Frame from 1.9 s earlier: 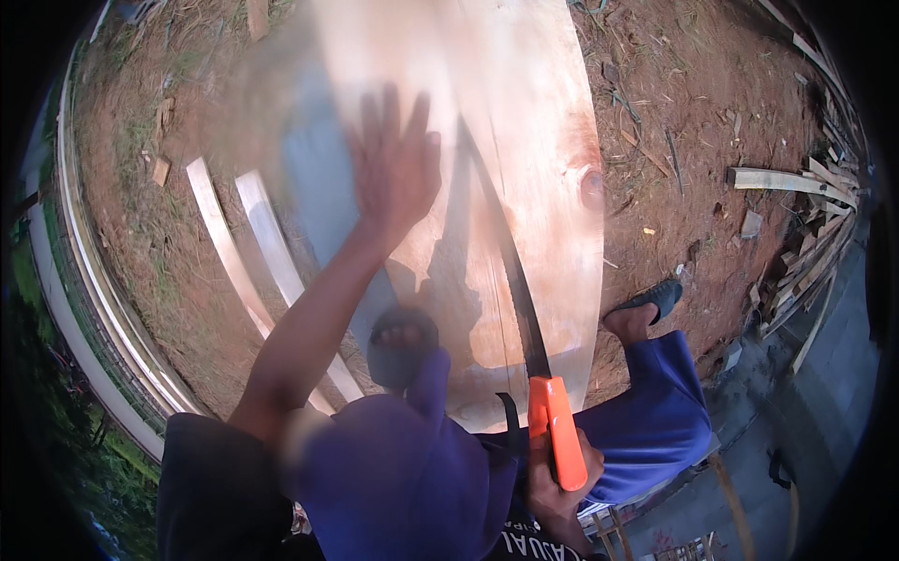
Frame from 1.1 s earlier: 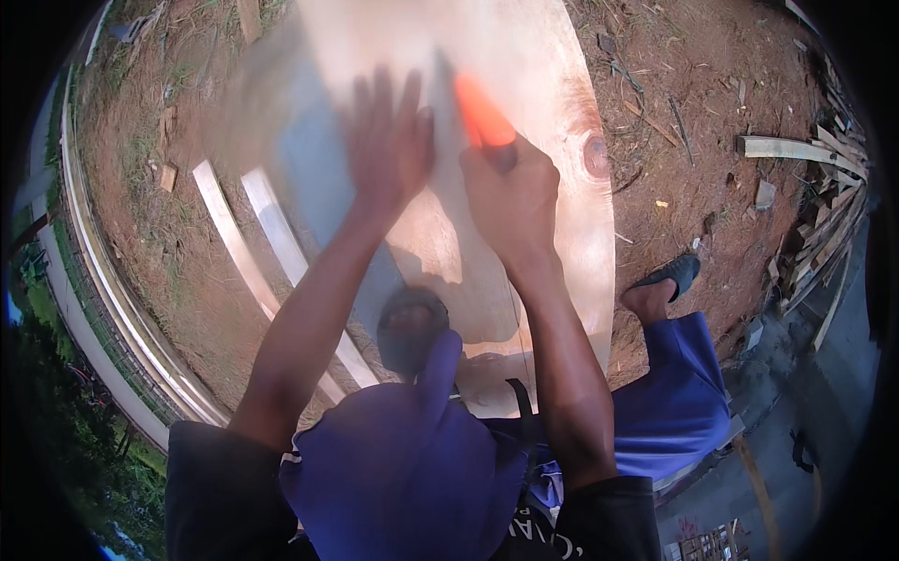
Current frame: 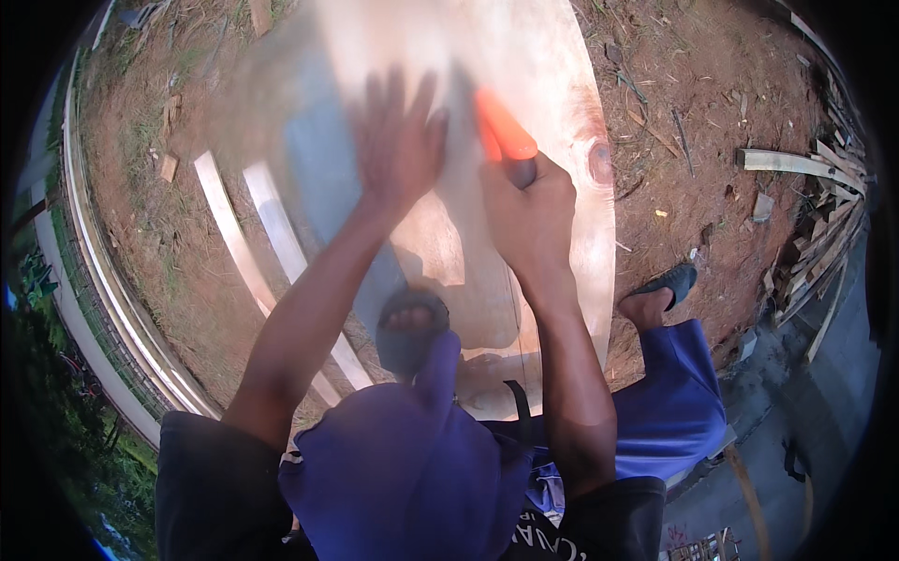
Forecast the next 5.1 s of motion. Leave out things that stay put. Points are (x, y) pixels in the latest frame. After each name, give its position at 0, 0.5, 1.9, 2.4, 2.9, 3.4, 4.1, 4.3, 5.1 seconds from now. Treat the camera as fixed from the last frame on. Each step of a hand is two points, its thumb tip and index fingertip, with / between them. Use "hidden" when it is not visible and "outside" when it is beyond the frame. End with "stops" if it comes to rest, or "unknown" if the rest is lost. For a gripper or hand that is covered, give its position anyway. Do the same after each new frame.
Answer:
hand saw with orange handle: (480, 95) (495, 140) (530, 342) (507, 253) (490, 179) (481, 118) (530, 311) (526, 297) (503, 207)
right hand: (490, 168)/(501, 183) (498, 223)/(506, 234) (531, 407)/(537, 404) (509, 329)/(520, 337) (487, 265)/(502, 269) (476, 199)/(489, 202) (524, 383)/(536, 387) (522, 372)/(532, 371) (505, 295)/(512, 301)

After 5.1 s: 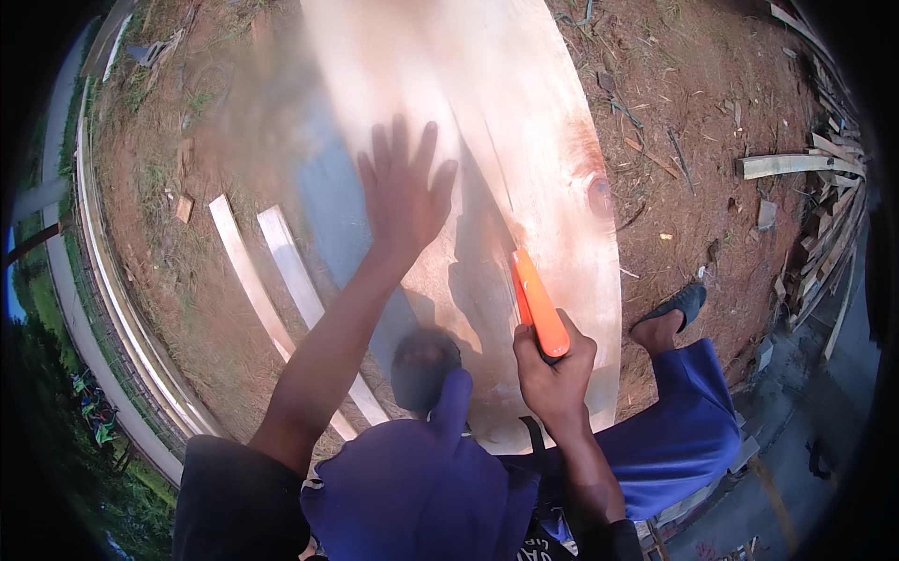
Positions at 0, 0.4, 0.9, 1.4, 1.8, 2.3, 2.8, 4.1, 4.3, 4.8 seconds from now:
hand saw with orange handle: (517, 250) (516, 237) (543, 322) (556, 389) (546, 382) (518, 313) (507, 236) (548, 419) (512, 248) (532, 312)
right hand: (520, 334)/(527, 340) (518, 314)/(525, 320) (542, 388)/(550, 394) (551, 454)/(556, 448) (545, 441)/(552, 440) (523, 389)/(532, 392) (511, 304)/(517, 308) (545, 483)/(553, 483) (518, 320)/(526, 332) (528, 389)/(538, 394)

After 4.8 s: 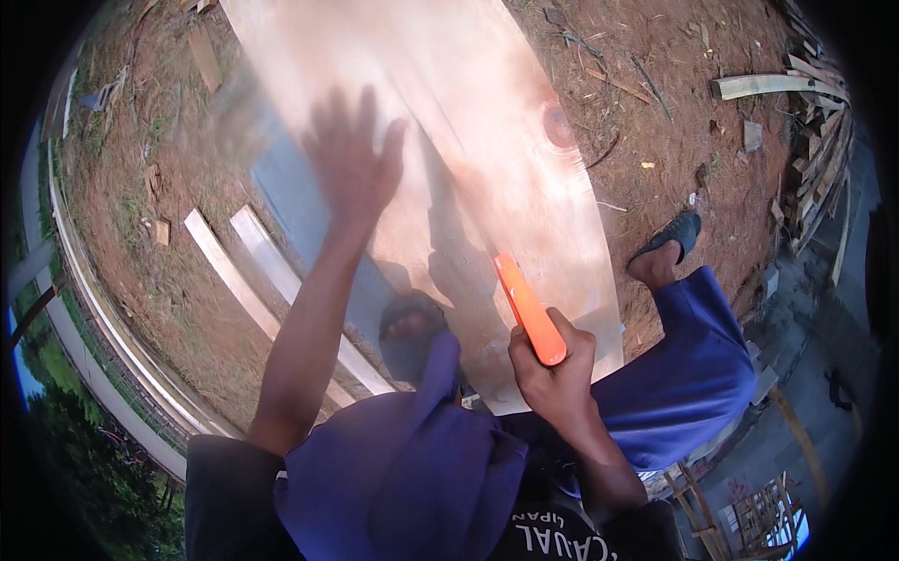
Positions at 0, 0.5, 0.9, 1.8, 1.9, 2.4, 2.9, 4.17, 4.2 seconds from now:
hand saw with orange handle: (501, 258) (530, 324) (531, 363) (447, 198) (495, 319) (484, 271) (475, 223) (552, 391) (546, 378)
right hand: (511, 341)/(523, 345) (534, 389)/(543, 391) (539, 436)/(546, 426) (455, 281)/(477, 280) (504, 392)/(520, 393) (502, 353)/(514, 353) (491, 305)/(505, 314) (552, 429)/(555, 422) (554, 432)/(557, 426)

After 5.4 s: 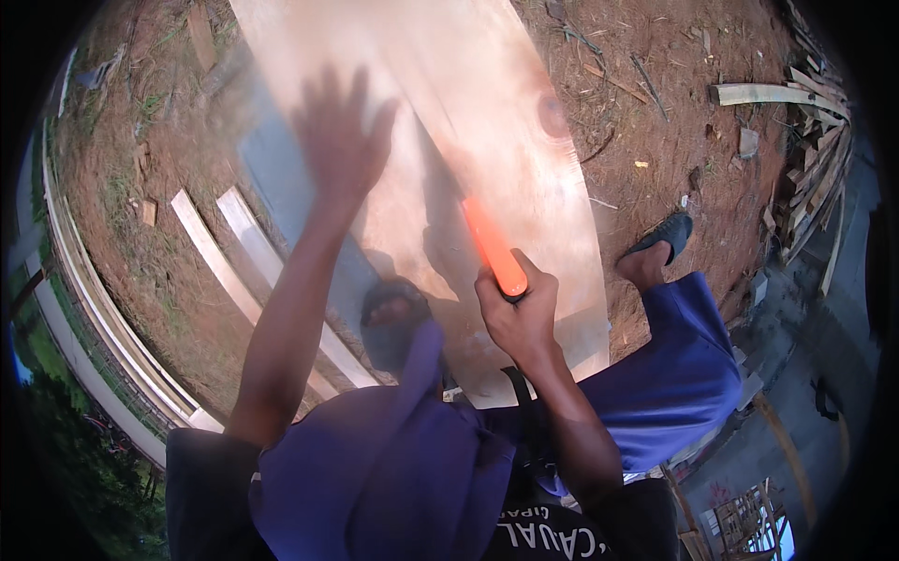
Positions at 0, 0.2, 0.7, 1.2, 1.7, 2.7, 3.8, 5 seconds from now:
hand saw with orange handle: (469, 202) (457, 207) (578, 339) (553, 356) (565, 368) (495, 184) (511, 196) (564, 343)
left hand: (393, 106)/(364, 69) (383, 105)/(358, 71) (333, 127)/(324, 102) (361, 132)/(348, 103) (426, 144)/(406, 104) stops
right hand: (480, 277)/(492, 284) (460, 294)/(476, 288) (576, 417)/(579, 417) (561, 430)/(572, 427) (576, 453)/(581, 444) (504, 260)/(514, 270) (520, 272)/(528, 282) (572, 409)/(577, 402)

